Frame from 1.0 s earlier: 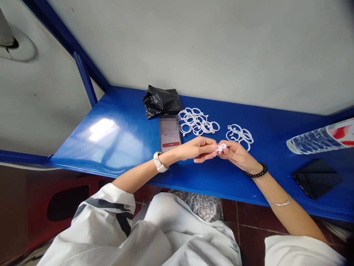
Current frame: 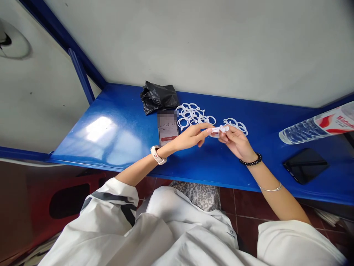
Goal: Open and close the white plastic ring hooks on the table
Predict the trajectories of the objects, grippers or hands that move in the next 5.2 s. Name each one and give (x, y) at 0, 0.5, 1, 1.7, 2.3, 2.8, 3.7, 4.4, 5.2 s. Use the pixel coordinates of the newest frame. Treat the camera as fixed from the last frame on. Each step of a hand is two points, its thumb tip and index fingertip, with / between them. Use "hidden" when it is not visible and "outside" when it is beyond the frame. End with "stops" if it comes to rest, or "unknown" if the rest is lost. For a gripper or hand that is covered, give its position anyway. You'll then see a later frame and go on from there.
white plastic ring hook: (219, 130) (240, 123) hidden hidden hidden hidden hidden hidden hidden
white plastic ring hook: (211, 120) (211, 120) (211, 120) (204, 124) (206, 140) (212, 144) (231, 128) hidden hidden
white plastic ring hook: hidden hidden hidden hidden hidden hidden (196, 124) (216, 146) (225, 146)
left hand: (216, 129)/(211, 137) (193, 128)/(192, 128) (196, 128)/(202, 124) (195, 128)/(199, 121) (215, 140)/(201, 141) (220, 148)/(207, 149) (195, 128)/(198, 131) (221, 143)/(209, 147) (220, 148)/(210, 150)
right hand: (224, 127)/(222, 136) (237, 121)/(235, 120) (210, 132)/(202, 126) (215, 128)/(208, 122) (209, 135)/(207, 138) (220, 140)/(219, 145) (225, 126)/(223, 129) (213, 138)/(211, 146) (230, 148)/(227, 150)

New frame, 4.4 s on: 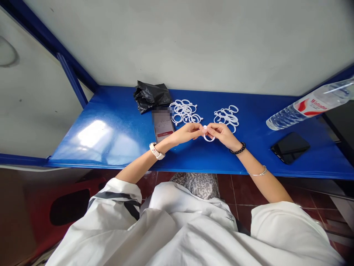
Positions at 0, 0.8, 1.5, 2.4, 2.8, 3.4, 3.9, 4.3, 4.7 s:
white plastic ring hook: (209, 135) (216, 133) (231, 117) hidden hidden hidden hidden hidden hidden
white plastic ring hook: (196, 119) (196, 119) (196, 119) (206, 131) (210, 136) (224, 118) hidden hidden hidden
white plastic ring hook: hidden hidden hidden hidden (197, 126) (195, 127) (204, 135) (208, 139) (212, 127)
left hand: (212, 132)/(203, 137) (209, 133)/(203, 139) (196, 129)/(200, 126) (209, 131)/(203, 136) (213, 133)/(196, 142) (188, 126)/(193, 128) (204, 135)/(202, 138) (213, 139)/(205, 142) (207, 128)/(205, 130)
right hand: (205, 128)/(205, 136) (219, 134)/(219, 138) (226, 113)/(222, 116) (203, 134)/(204, 137) (216, 131)/(217, 142) (218, 117)/(220, 118) (199, 138)/(206, 142) (213, 135)/(221, 144) (216, 123)/(220, 135)

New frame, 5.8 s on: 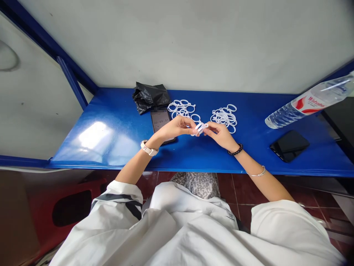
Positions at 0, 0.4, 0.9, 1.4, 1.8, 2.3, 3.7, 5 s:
white plastic ring hook: (199, 127) (192, 130) (198, 130) (199, 132) (201, 133) (205, 130) (201, 125) (208, 128)
white plastic ring hook: (202, 129) (210, 132) (204, 132) (204, 137) (205, 137) (210, 133) (207, 130) (208, 134)
left hand: (203, 133)/(198, 134) (202, 122)/(195, 132) (207, 137)/(206, 136) (206, 137)/(202, 138) (209, 137)/(200, 140) (211, 131)/(198, 140) (211, 124)/(203, 134) (213, 128)/(202, 141)
right hand: (202, 129)/(200, 131) (204, 128)/(202, 130) (203, 130)/(202, 131) (200, 132)/(204, 132) (208, 132)/(207, 138) (211, 132)/(212, 135) (208, 126)/(208, 136) (204, 128)/(211, 138)

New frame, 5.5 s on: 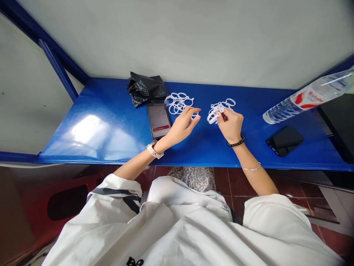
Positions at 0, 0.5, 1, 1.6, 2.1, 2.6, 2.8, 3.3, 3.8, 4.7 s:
white plastic ring hook: (194, 122) (198, 126) (206, 132) (212, 114) (222, 113) hidden hidden hidden hidden hidden
white plastic ring hook: (195, 115) (195, 115) (195, 115) (195, 114) (195, 123) (202, 131) (204, 132) (219, 113) (228, 112) hidden
white plastic ring hook: hidden hidden hidden hidden hidden hidden hidden hidden (188, 114) (197, 126)
white plastic ring hook: hidden hidden hidden hidden hidden hidden hidden hidden (189, 117) (195, 132)
white plastic ring hook: hidden hidden hidden hidden hidden hidden hidden hidden (187, 116) (195, 124)
left hand: (200, 115)/(201, 115) (195, 127)/(195, 131) (213, 128)/(200, 137) (197, 119)/(202, 114) (193, 125)/(194, 129) (209, 129)/(200, 133) (211, 129)/(197, 138) (186, 112)/(185, 107) (185, 117)/(183, 121) (201, 133)/(192, 135)
right hand: (214, 109)/(217, 119) (227, 108)/(230, 102) (206, 127)/(211, 134) (209, 114)/(212, 121) (217, 111)/(216, 111) (199, 131)/(206, 135) (205, 130)/(206, 139) (214, 110)/(215, 116) (221, 109)/(220, 108) (199, 124)/(194, 115)

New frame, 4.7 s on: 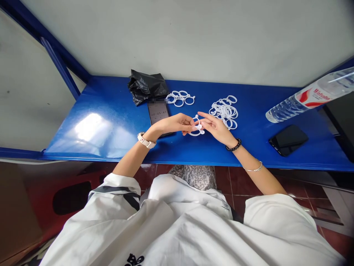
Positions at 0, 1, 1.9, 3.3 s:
white plastic ring hook: (198, 124) (221, 127) (219, 135) hidden
white plastic ring hook: (195, 131) (206, 136) (217, 129) hidden
white plastic ring hook: (195, 122) (204, 130) (203, 133) hidden
white plastic ring hook: hidden (180, 116) (180, 116) (208, 130)
left hand: (202, 132)/(193, 133) (207, 129)/(193, 138) (205, 134)/(196, 137) (214, 130)/(197, 139)
right hand: (199, 122)/(195, 114) (216, 129)/(217, 133) (214, 136)/(215, 142) (211, 126)/(214, 137)

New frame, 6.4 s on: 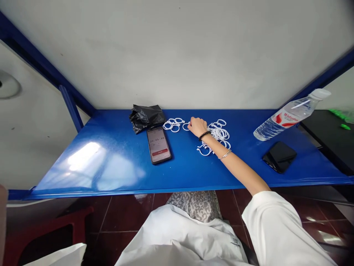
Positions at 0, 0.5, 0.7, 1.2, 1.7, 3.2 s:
white plastic ring hook: (187, 126) (190, 131) (190, 136) (190, 140) (191, 145) (208, 131)
right hand: (191, 123)/(190, 124) (194, 128)/(193, 129) (193, 133)/(195, 135) (188, 135)/(193, 137) (190, 139)/(193, 148) (206, 128)/(205, 133)

